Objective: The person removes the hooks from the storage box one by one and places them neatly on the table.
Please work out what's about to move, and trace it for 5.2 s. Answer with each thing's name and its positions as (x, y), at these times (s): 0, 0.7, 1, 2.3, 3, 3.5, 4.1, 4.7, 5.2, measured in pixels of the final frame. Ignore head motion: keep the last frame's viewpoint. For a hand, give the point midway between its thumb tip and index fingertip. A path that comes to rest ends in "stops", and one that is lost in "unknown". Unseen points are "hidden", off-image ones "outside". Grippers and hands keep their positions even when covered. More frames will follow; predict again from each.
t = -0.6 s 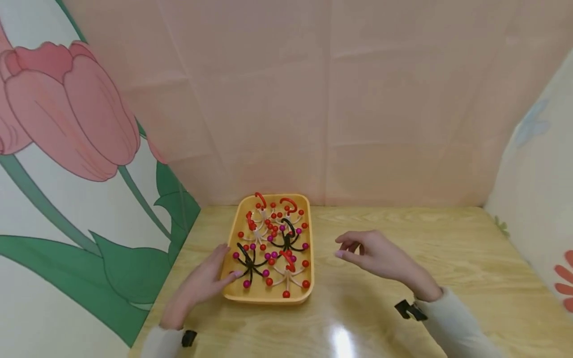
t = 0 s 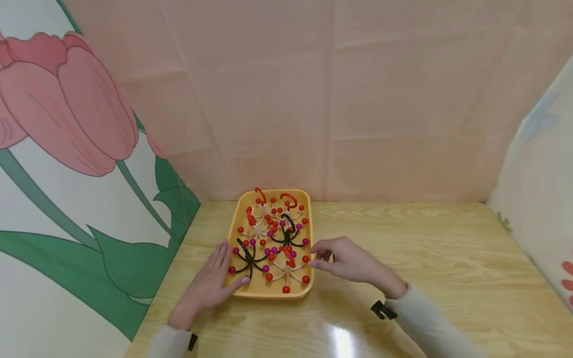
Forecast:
white multi-prong hanger with red hook: (287, 267) (287, 267) (287, 267) (285, 267) (284, 265) (285, 258) (310, 237) (342, 213) (354, 211)
right hand: (320, 261) (300, 266) (299, 269) (296, 258) (295, 252) (299, 243) (328, 218) (364, 196) (375, 191)

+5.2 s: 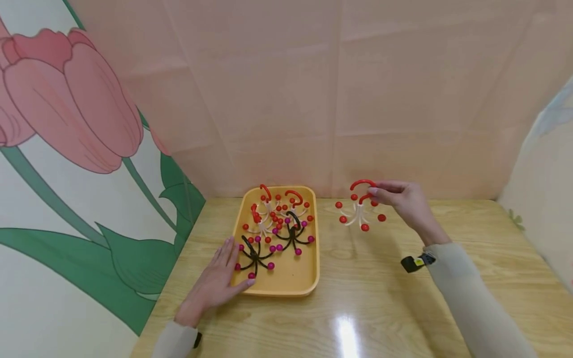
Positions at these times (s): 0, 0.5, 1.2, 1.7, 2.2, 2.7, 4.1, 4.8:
white multi-prong hanger with red hook: (360, 209) (353, 207) (347, 209) stops
right hand: (381, 189) (375, 189) (367, 191) (366, 193) (367, 193) (367, 189) (289, 239) (256, 250)

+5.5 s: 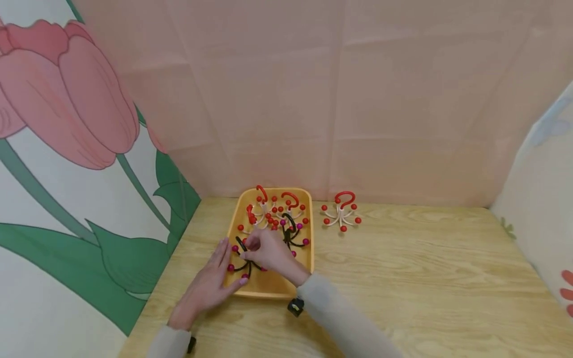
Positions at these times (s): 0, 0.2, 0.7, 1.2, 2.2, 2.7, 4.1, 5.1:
black multi-prong hanger with magenta tips: (249, 258) (249, 258) (248, 260) (255, 251) (322, 213) (362, 212) (385, 209) (384, 209)
right hand: (253, 252) (252, 253) (254, 249) (261, 239) (344, 195) (387, 192) (412, 194) (411, 194)

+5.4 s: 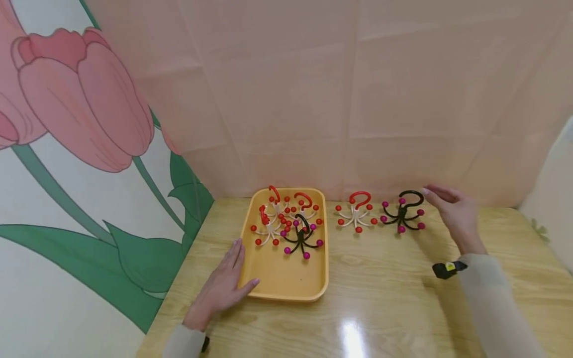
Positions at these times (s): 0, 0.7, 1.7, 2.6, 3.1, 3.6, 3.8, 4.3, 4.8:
black multi-prong hanger with magenta tips: (301, 236) (301, 236) (301, 236) (300, 236) (300, 236) (300, 229) (303, 225) (326, 215) (356, 223)
right hand: (437, 190) (391, 193) (317, 218) (315, 233) (313, 228) (314, 220) (317, 214) (343, 201) (376, 210)

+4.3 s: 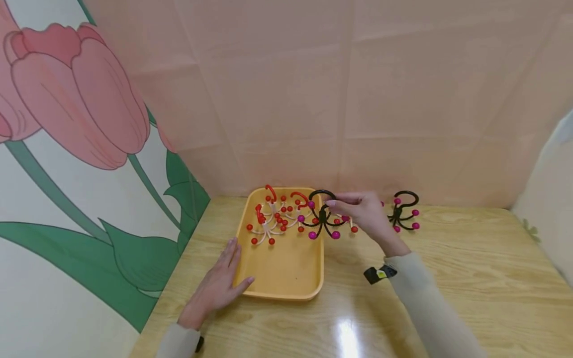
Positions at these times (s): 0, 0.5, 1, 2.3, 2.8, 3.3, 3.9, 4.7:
black multi-prong hanger with magenta tips: (322, 215) (351, 223) (355, 239) stops
right hand: (339, 201) (371, 210) (375, 227) (382, 218) (364, 211) (310, 211) (283, 219) (265, 223)

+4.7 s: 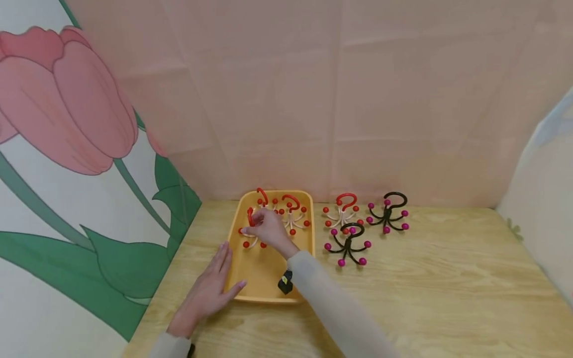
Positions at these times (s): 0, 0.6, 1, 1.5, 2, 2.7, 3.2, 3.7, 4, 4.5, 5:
white multi-prong hanger with red hook: (256, 230) (256, 229) (255, 231) (251, 230) (254, 225) (295, 210) (345, 209) (385, 216) (398, 228) (398, 244) (392, 246)
right hand: (256, 226) (260, 224) (266, 218) (259, 216) (265, 210) (313, 193) (370, 189) (413, 198) (425, 211) (423, 230) (418, 232)

